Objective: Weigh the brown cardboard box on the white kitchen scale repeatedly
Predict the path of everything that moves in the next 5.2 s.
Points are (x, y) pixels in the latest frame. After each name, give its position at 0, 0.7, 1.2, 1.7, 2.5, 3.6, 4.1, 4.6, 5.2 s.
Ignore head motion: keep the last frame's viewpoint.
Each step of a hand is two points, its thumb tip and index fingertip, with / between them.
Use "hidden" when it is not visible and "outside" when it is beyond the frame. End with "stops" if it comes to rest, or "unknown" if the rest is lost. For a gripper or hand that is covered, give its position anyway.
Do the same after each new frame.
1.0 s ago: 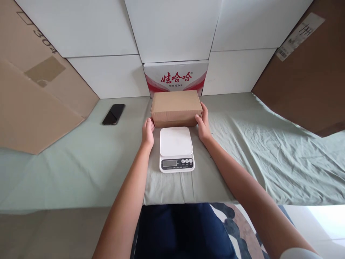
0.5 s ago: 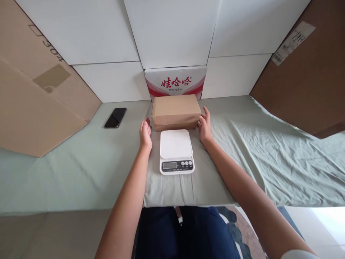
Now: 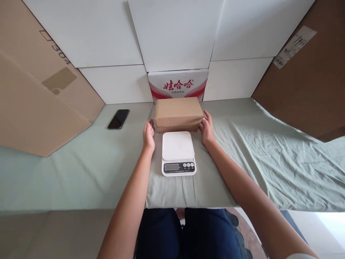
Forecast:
small brown cardboard box: (178, 114) (178, 114) (179, 112) (180, 122) (179, 134) (181, 134) (181, 127) (178, 113) (178, 115)
left hand: (147, 122)/(152, 119) (150, 120)/(156, 117) (151, 122)/(157, 119) (146, 150)/(153, 134) (144, 158)/(148, 141) (143, 159)/(148, 143) (145, 153)/(153, 138) (154, 122)/(161, 123) (147, 121)/(154, 119)
right hand: (202, 118)/(203, 111) (199, 119)/(200, 110) (195, 122)/(199, 108) (201, 144)/(210, 123) (202, 152)/(210, 134) (204, 151)/(211, 132) (204, 146)/(214, 124) (196, 123)/(201, 109) (202, 118)/(204, 108)

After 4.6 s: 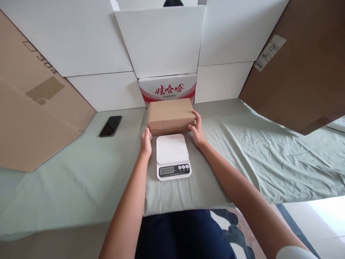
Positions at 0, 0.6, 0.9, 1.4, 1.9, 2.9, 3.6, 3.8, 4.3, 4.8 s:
small brown cardboard box: (171, 117) (171, 118) (171, 117) (172, 136) (172, 137) (171, 114) (171, 120) (171, 120) (171, 113) (171, 137)
left hand: (147, 127)/(154, 128) (140, 127)/(147, 124) (146, 127)/(151, 123) (136, 173)/(142, 154) (140, 170)/(144, 151) (144, 130)/(150, 123) (141, 131)/(144, 125) (145, 131)/(150, 126) (145, 135)/(149, 124) (138, 175)/(141, 153)
right hand: (188, 126)/(192, 112) (194, 120)/(195, 110) (191, 123)/(193, 110) (198, 156)/(203, 134) (198, 152)/(202, 132) (192, 123)/(198, 106) (192, 125)/(196, 112) (190, 126)/(194, 112) (191, 129)/(199, 109) (198, 157)/(203, 135)

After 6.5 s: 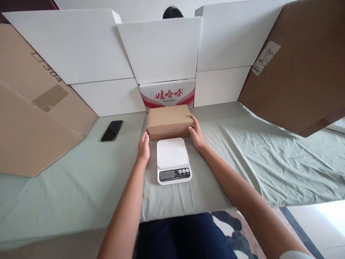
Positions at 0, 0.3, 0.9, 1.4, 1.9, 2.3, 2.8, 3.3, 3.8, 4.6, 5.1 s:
small brown cardboard box: (169, 122) (170, 121) (170, 121) (175, 134) (171, 141) (171, 142) (174, 138) (167, 121) (169, 122) (169, 117) (173, 138)
left hand: (146, 133)/(149, 128) (139, 131)/(141, 127) (147, 132)/(153, 129) (147, 168)/(152, 149) (140, 170)/(145, 152) (140, 170)/(144, 152) (148, 168)/(147, 145) (149, 134)/(150, 129) (151, 132)/(153, 130) (147, 143)/(146, 128) (146, 173)/(143, 156)
right hand: (189, 126)/(190, 115) (193, 125)/(196, 113) (188, 129)/(189, 115) (199, 153)/(204, 132) (196, 160)/(199, 136) (196, 159)/(200, 136) (199, 153)/(209, 127) (185, 128)/(188, 115) (186, 128)/(190, 113) (188, 139)/(194, 119) (197, 163)/(202, 141)

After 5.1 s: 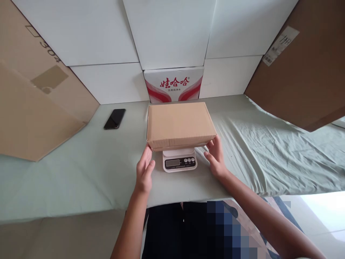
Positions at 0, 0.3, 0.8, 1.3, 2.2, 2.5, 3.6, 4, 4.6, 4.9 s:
small brown cardboard box: (181, 127) (178, 129) (178, 129) (175, 97) (173, 111) (173, 111) (178, 130) (179, 130) (176, 106) (173, 111)
left hand: (152, 160)/(148, 144) (153, 161)/(147, 145) (151, 159)/(143, 143) (157, 122)/(155, 108) (150, 122)/(150, 116) unknown
right hand: (204, 152)/(210, 130) (204, 150)/(208, 131) (206, 149)/(213, 128) (197, 115)/(205, 94) (195, 116)/(198, 105) (192, 120)/(193, 105) (205, 148)/(208, 132) (207, 149)/(213, 129) (196, 117)/(200, 102) (192, 118)/(194, 107)

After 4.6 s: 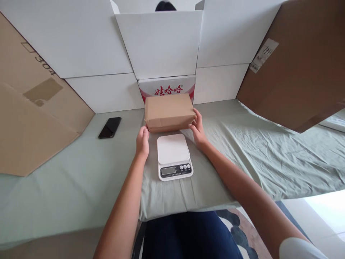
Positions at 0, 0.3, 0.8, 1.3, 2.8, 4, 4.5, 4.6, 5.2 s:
small brown cardboard box: (170, 113) (168, 117) (168, 117) (173, 113) (173, 136) (170, 120) (167, 116) stops
right hand: (190, 123)/(193, 108) (186, 123)/(188, 112) (187, 123)/(192, 112) (192, 135)/(200, 114) (202, 158)/(209, 136) (196, 141)/(206, 115) (182, 127)/(188, 112) (185, 125)/(191, 111) (201, 119)/(208, 107)

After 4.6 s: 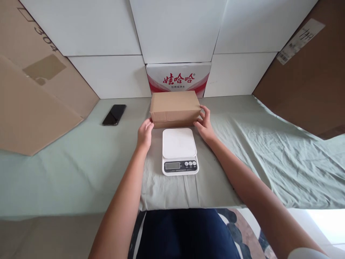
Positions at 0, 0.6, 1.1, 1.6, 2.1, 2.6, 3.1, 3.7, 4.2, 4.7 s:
small brown cardboard box: (175, 109) (175, 109) (178, 108) (180, 107) (184, 130) (183, 130) (184, 128) (178, 109) (177, 110) (179, 105)
left hand: (150, 121)/(150, 116) (140, 117)/(147, 113) (153, 118)/(157, 115) (145, 136)/(148, 121) (144, 160)/(147, 146) (131, 160)/(125, 142) (147, 155)/(150, 137) (151, 117)/(155, 119) (146, 116)/(152, 113) (150, 117)/(158, 113)
right hand: (194, 120)/(202, 104) (212, 114)/(221, 102) (196, 121)/(203, 103) (199, 134)/(206, 111) (209, 157)/(218, 135) (228, 145)/(236, 127) (214, 150)/(218, 123) (192, 122)/(200, 104) (195, 124)/(200, 105) (194, 126)/(198, 108)

